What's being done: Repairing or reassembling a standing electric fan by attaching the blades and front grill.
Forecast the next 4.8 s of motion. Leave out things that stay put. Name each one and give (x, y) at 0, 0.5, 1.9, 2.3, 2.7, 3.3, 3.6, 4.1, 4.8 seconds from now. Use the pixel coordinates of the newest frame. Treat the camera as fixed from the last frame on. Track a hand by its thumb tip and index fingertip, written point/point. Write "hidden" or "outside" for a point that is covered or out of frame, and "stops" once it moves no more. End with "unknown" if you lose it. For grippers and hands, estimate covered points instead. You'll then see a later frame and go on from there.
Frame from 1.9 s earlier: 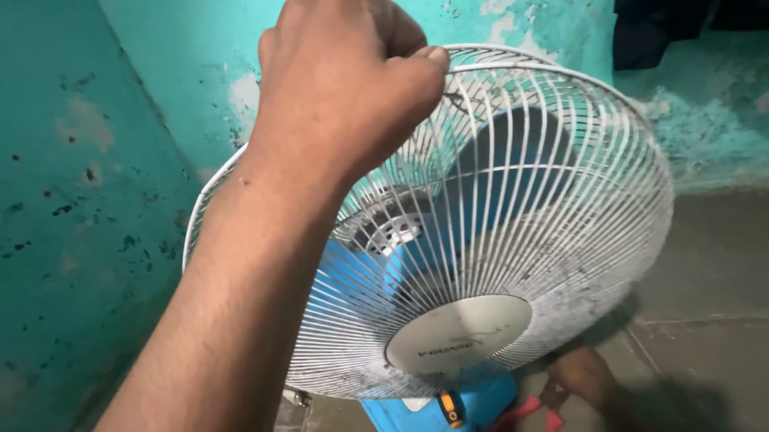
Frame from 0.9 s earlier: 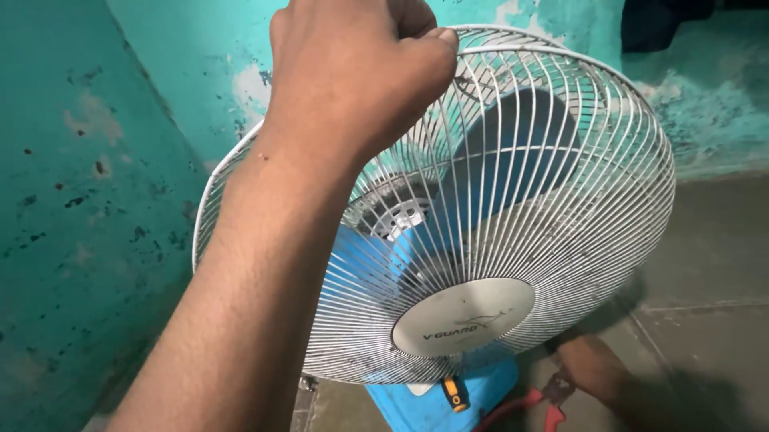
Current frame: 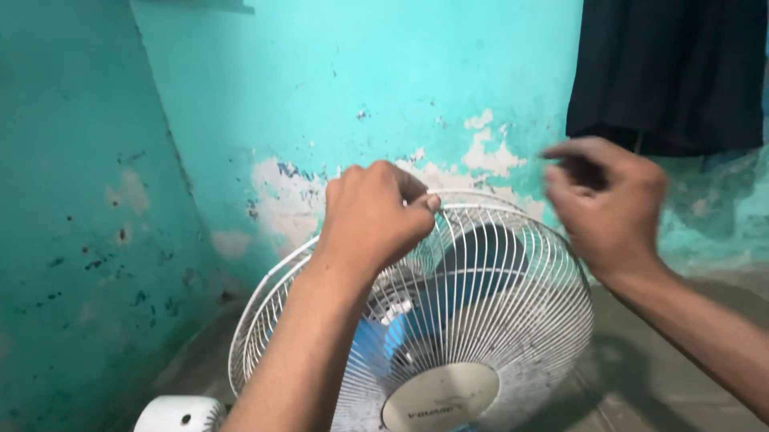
white wire front fan grill: (445, 330) (444, 320) (435, 317) (429, 311) (416, 307) (423, 310) (420, 312) stops
left hand: (430, 203)/(419, 198) (430, 197)/(416, 196) (415, 193)/(394, 210) (413, 180)/(389, 182) (405, 187)/(384, 195) (408, 192)/(397, 196) (411, 195)/(388, 207) (415, 199)/(396, 195) (410, 195)/(394, 190)
right hand: (553, 171)/(549, 156) (447, 176)/(435, 166) (439, 170)/(423, 176) (440, 170)/(420, 173) (444, 175)/(423, 178) (443, 179)/(414, 172) (440, 175)/(419, 172) (438, 174)/(418, 169) (451, 185)/(423, 179)

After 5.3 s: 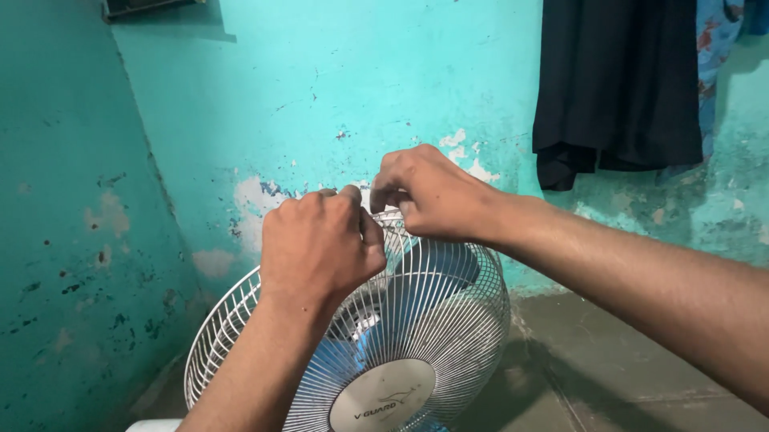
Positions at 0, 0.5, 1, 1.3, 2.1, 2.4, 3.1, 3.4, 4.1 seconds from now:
white wire front fan grill: (375, 332) (376, 333) (376, 334) (376, 334) (379, 335) (391, 338) (392, 333) (396, 334) (386, 333)
left hand: (359, 219)/(345, 217) (357, 218)/(344, 218) (356, 214)/(341, 218) (354, 214)/(339, 219) (351, 212)/(335, 218) (355, 212)/(338, 218) (369, 236)/(353, 215) (386, 265)/(342, 228) (395, 283)/(345, 228)
right hand: (409, 205)/(377, 205) (407, 208)/(375, 204) (406, 208)/(378, 205) (399, 206)/(381, 207) (390, 207)/(378, 204) stops

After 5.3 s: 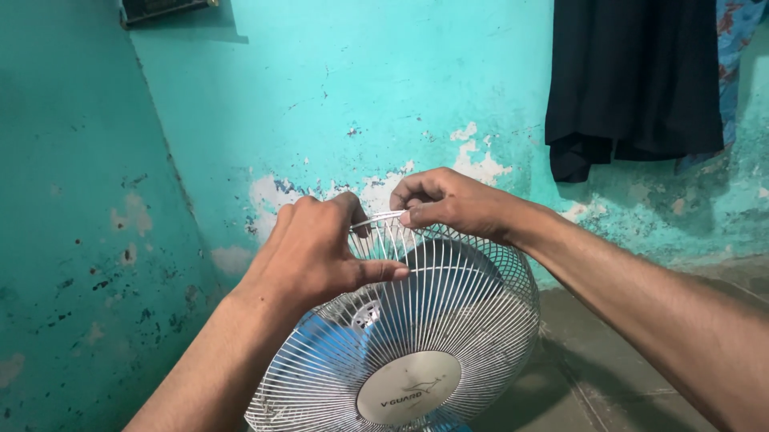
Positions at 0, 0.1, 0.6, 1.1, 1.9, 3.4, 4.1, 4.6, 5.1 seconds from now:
left hand: (404, 281)/(353, 233) (404, 282)/(355, 233) (402, 279)/(354, 233) (402, 277)/(345, 234) (344, 154)/(329, 209) (416, 315)/(380, 197) (419, 315)/(362, 209) (378, 208)/(372, 197) (397, 208)/(383, 199)
right hand: (401, 223)/(394, 219) (398, 220)/(394, 220) (396, 209)/(397, 217) (393, 200)/(396, 212) (392, 201)/(395, 208) (390, 193)/(396, 207) (391, 199)/(395, 211) (394, 196)/(398, 209) (400, 198)/(403, 209)

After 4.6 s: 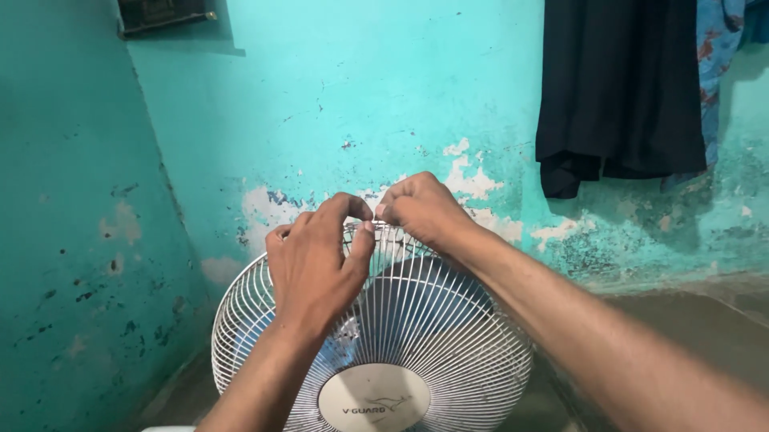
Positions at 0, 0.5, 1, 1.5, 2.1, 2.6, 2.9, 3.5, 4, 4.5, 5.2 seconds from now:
left hand: (367, 224)/(362, 214) (385, 224)/(373, 215) (372, 229)/(365, 215) (377, 227)/(367, 215) (375, 226)/(366, 216) (369, 227)/(362, 218) (356, 240)/(357, 227) (358, 252)/(346, 237) (364, 254)/(348, 235) (362, 240)/(344, 236) (343, 215)/(338, 206)

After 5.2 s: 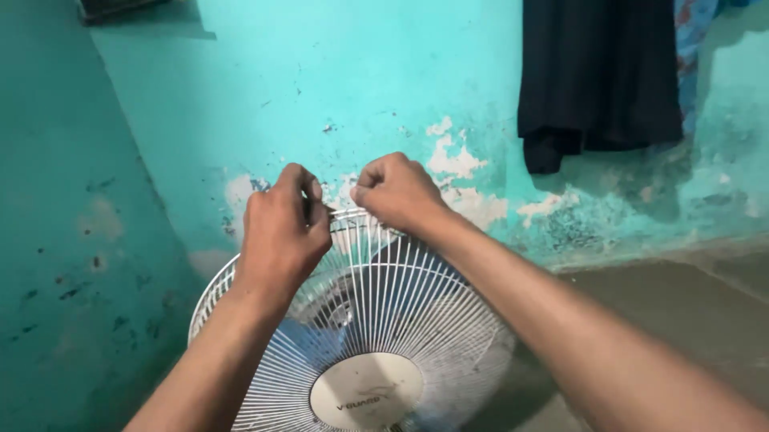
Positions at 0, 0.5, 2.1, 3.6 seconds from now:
white wire front fan grill: (364, 334) (438, 429) outside (360, 328)
left hand: (321, 208)/(315, 198) (319, 216)/(321, 195) (335, 208)/(328, 209) (332, 207)/(327, 202)
right hand: (355, 200)/(365, 207) (355, 200)/(364, 204) outside (344, 199)/(369, 194)

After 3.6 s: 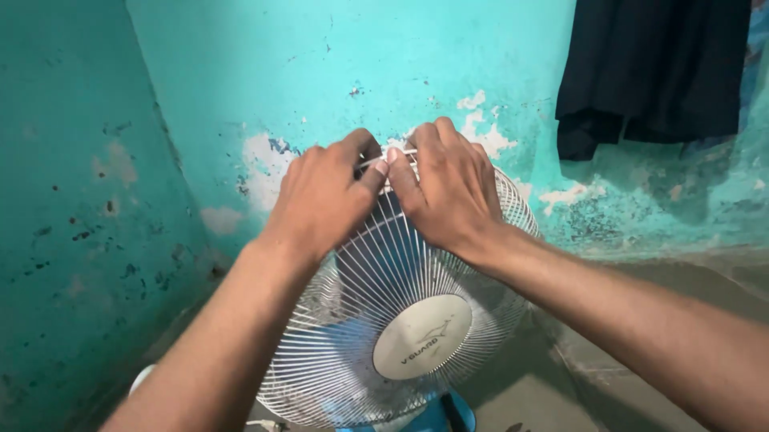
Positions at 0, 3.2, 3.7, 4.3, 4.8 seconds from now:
white wire front fan grill: (399, 294) (416, 278) (414, 273) (413, 287) (408, 275)

